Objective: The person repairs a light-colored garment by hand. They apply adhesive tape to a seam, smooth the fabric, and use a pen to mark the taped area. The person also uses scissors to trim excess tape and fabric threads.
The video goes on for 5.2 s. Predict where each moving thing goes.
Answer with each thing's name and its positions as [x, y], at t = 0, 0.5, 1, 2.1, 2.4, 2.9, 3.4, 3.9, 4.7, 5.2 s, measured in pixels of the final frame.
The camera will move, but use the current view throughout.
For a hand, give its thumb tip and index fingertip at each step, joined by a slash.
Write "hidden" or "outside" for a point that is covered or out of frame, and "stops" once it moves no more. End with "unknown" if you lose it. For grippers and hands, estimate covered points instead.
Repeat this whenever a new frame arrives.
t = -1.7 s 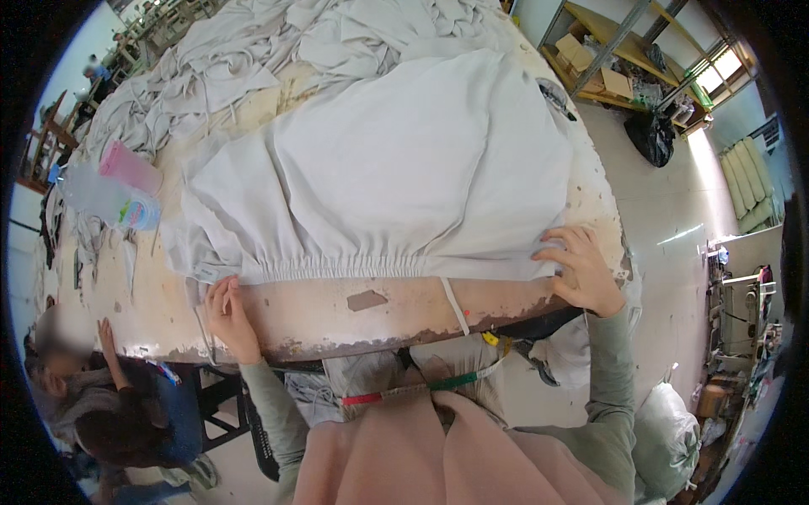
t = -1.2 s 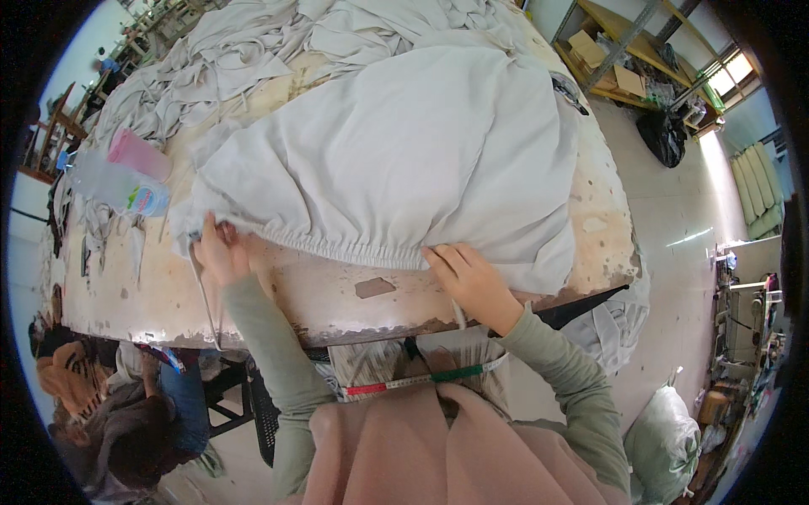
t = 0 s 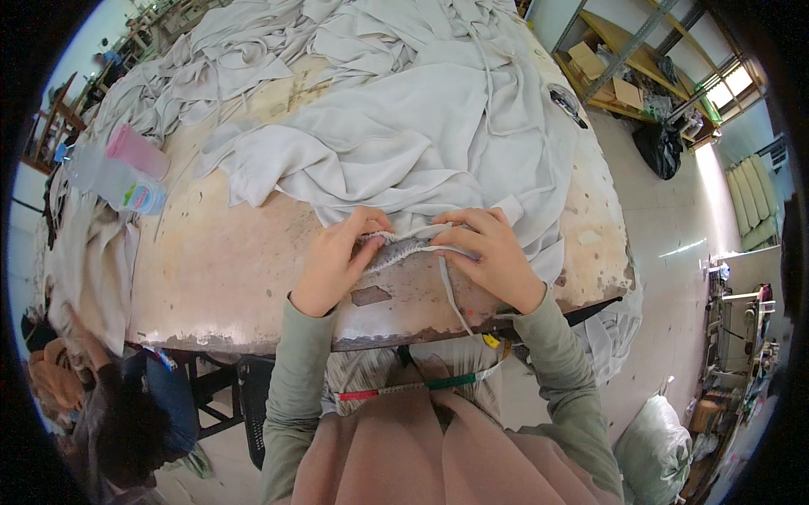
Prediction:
light grey garment: [411, 164] [410, 159] [416, 158] [416, 168] [404, 171] [379, 146] [361, 145] [350, 160] [341, 223] [363, 215]
left hand: [379, 240]/[385, 221] [399, 247]/[405, 232] [336, 230]/[346, 209] [396, 281]/[395, 270] [302, 242]/[303, 228] [167, 180]/[166, 178] [155, 181]/[150, 182] [150, 224]/[145, 215] [200, 425]/[197, 415] [265, 311]/[259, 313]
right hand: [444, 257]/[441, 243] [444, 250]/[438, 235] [529, 242]/[524, 232] [472, 278]/[472, 261] [513, 290]/[505, 276] [590, 212]/[585, 247] [605, 207]/[605, 220] [605, 233]/[596, 237] [461, 228]/[451, 227] [360, 295]/[356, 276]

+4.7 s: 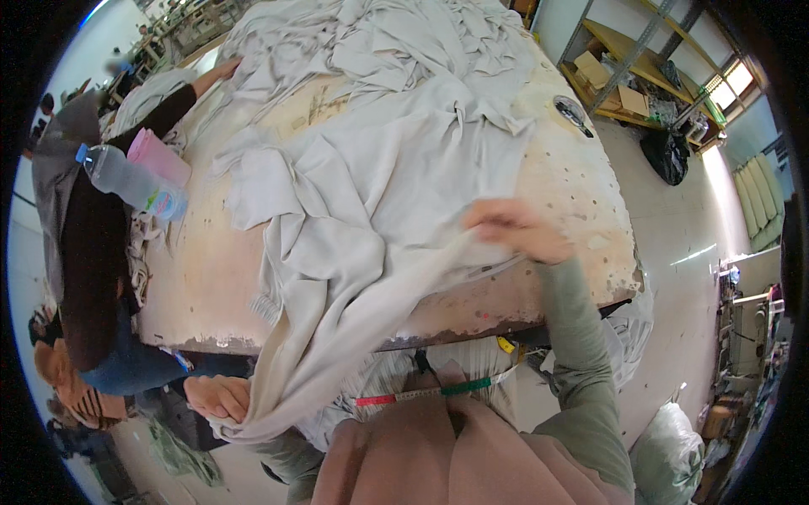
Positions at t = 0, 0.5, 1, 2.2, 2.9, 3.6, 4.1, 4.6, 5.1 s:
light grey garment: [367, 227] [385, 222] [391, 231] [402, 224] [408, 207] [392, 212] [353, 251] [362, 206] [432, 224]
left hand: [218, 421]/[216, 411] [290, 311]/[284, 313] [222, 409]/[233, 378] [255, 343]/[251, 337] [400, 281]/[387, 283] [459, 289]/[452, 277] [388, 357]/[388, 346] [322, 395]/[311, 382] [368, 357]/[367, 343]
right hand: [477, 233]/[467, 233] [383, 295]/[379, 278] [592, 210]/[583, 194] [526, 164]/[518, 168] [495, 237]/[485, 262] [479, 241]/[472, 237] [348, 185]/[346, 175] [481, 80]/[493, 75] [570, 165]/[566, 173]

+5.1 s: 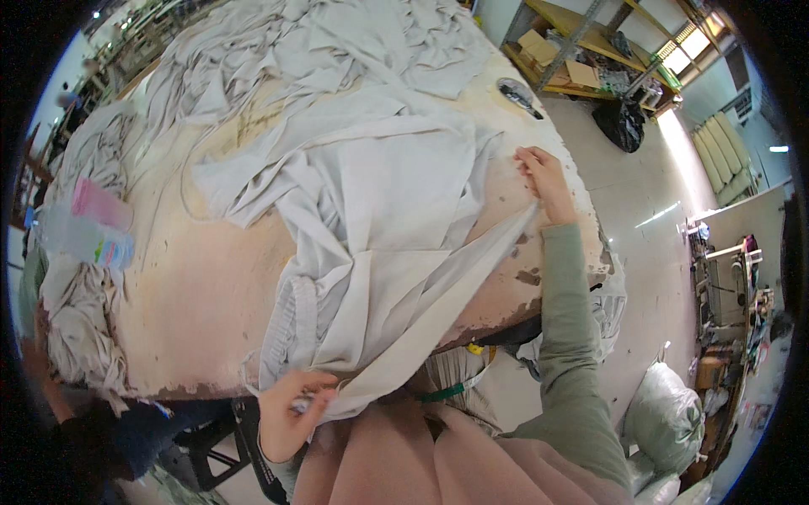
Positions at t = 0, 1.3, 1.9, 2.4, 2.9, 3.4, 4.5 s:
light grey garment: [373, 240] [335, 277] [353, 273] [368, 272] [371, 244] [374, 248] [351, 245]
roll of masking tape: [516, 95] [516, 95] [516, 95] [516, 95] [516, 95] [516, 95] [361, 257]
black pen and thread snips: [521, 100] [521, 100] [521, 100] [521, 100] [521, 100] [523, 136] [516, 158]
left hand: [329, 391]/[325, 376] [326, 421]/[314, 392] [316, 314]/[314, 308] [293, 282]/[287, 279] [311, 257]/[306, 255] [289, 240]/[305, 244] [328, 300]/[335, 264]
right hand: [520, 150]/[516, 159] [532, 305]/[530, 296] [549, 277]/[546, 269] [558, 234]/[562, 234] [527, 111]/[531, 97] [536, 159]/[535, 142] [375, 246]/[356, 217]

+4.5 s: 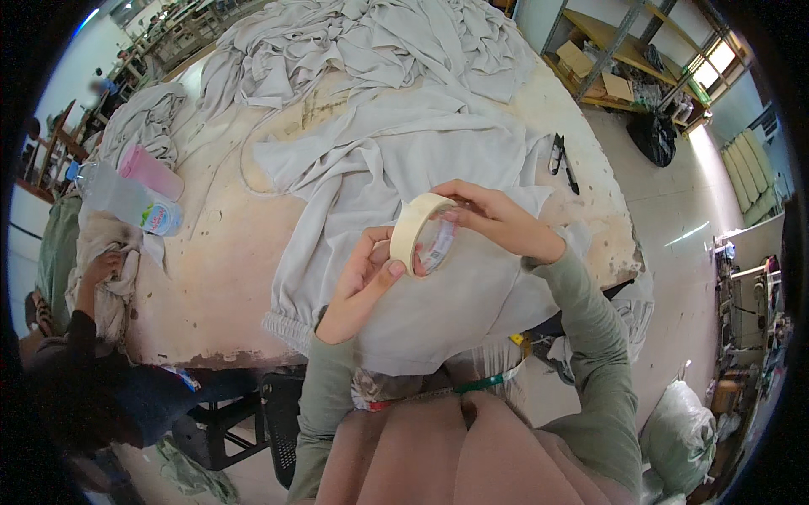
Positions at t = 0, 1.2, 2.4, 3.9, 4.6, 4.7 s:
light grey garment: [392, 221] [392, 221] [411, 237] [421, 243] [409, 223] [410, 222]
roll of masking tape: [425, 235] [480, 317] [602, 186] stops
left hand: [401, 264]/[407, 234] [502, 357]/[515, 348] [396, 230]/[389, 223] [396, 232]/[389, 220] [265, 211]/[265, 208] [265, 212]/[262, 208]
right hand: [445, 220]/[428, 194] [544, 176]/[532, 168] [423, 210]/[421, 151] [404, 227]/[410, 222] [534, 164]/[530, 159] [532, 159]/[528, 154]

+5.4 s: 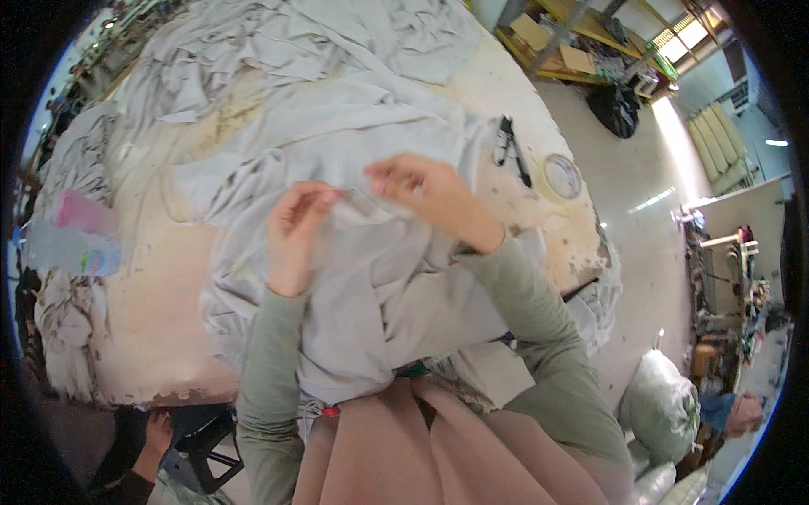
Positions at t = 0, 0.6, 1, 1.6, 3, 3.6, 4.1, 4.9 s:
light grey garment: [360, 240] [367, 249] [347, 248] [344, 252] [343, 243] [337, 229] stops
roll of masking tape: [557, 178] [557, 178] [557, 178] [557, 178] [558, 173] [411, 207] [352, 191] [411, 192]
left hand: [327, 198]/[331, 190] [247, 180]/[251, 175] [321, 199]/[322, 195] [348, 213]/[355, 195] [352, 214]/[356, 214] [363, 226]/[370, 200] [352, 222]/[343, 188] [340, 216]/[332, 193]
right hand: [385, 186]/[381, 178] [551, 223]/[542, 207] [379, 189]/[383, 184] [366, 204]/[369, 233] [536, 178]/[552, 164] [453, 157]/[424, 156] [385, 203]/[388, 197] [456, 189]/[456, 133]

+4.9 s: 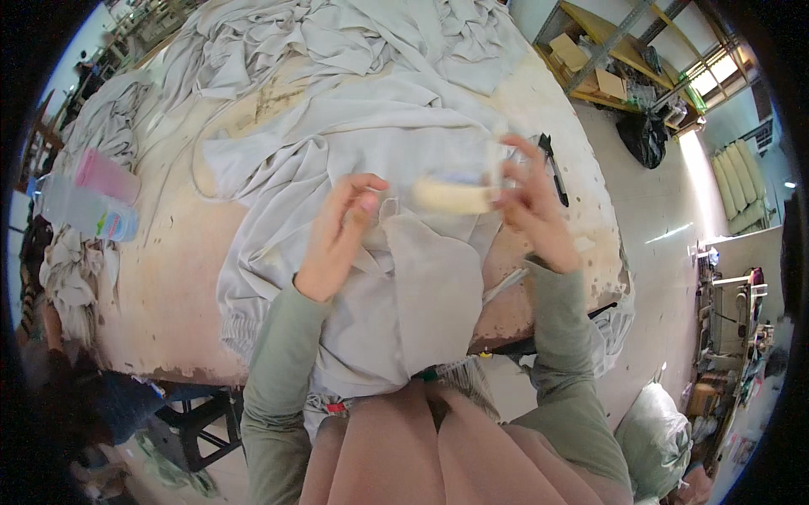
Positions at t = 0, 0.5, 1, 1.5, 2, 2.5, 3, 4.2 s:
light grey garment: [373, 227] [375, 239] [368, 241] [369, 244] [373, 242] [370, 254] [371, 240] [373, 236]
roll of masking tape: [455, 196] [554, 246] stops
left hand: [382, 210]/[376, 186] [388, 205]/[390, 200] [372, 196]/[381, 200] [379, 201]/[384, 199] [393, 216]/[391, 204] [393, 212]/[399, 188] [307, 197]/[337, 167] [382, 217]/[387, 209]
right hand: [498, 199]/[504, 145] [567, 235]/[554, 201] [404, 192]/[410, 176] [397, 198]/[406, 182] [407, 187]/[404, 180] [397, 207]/[396, 199] [477, 149]/[476, 139] [405, 214]/[402, 171]

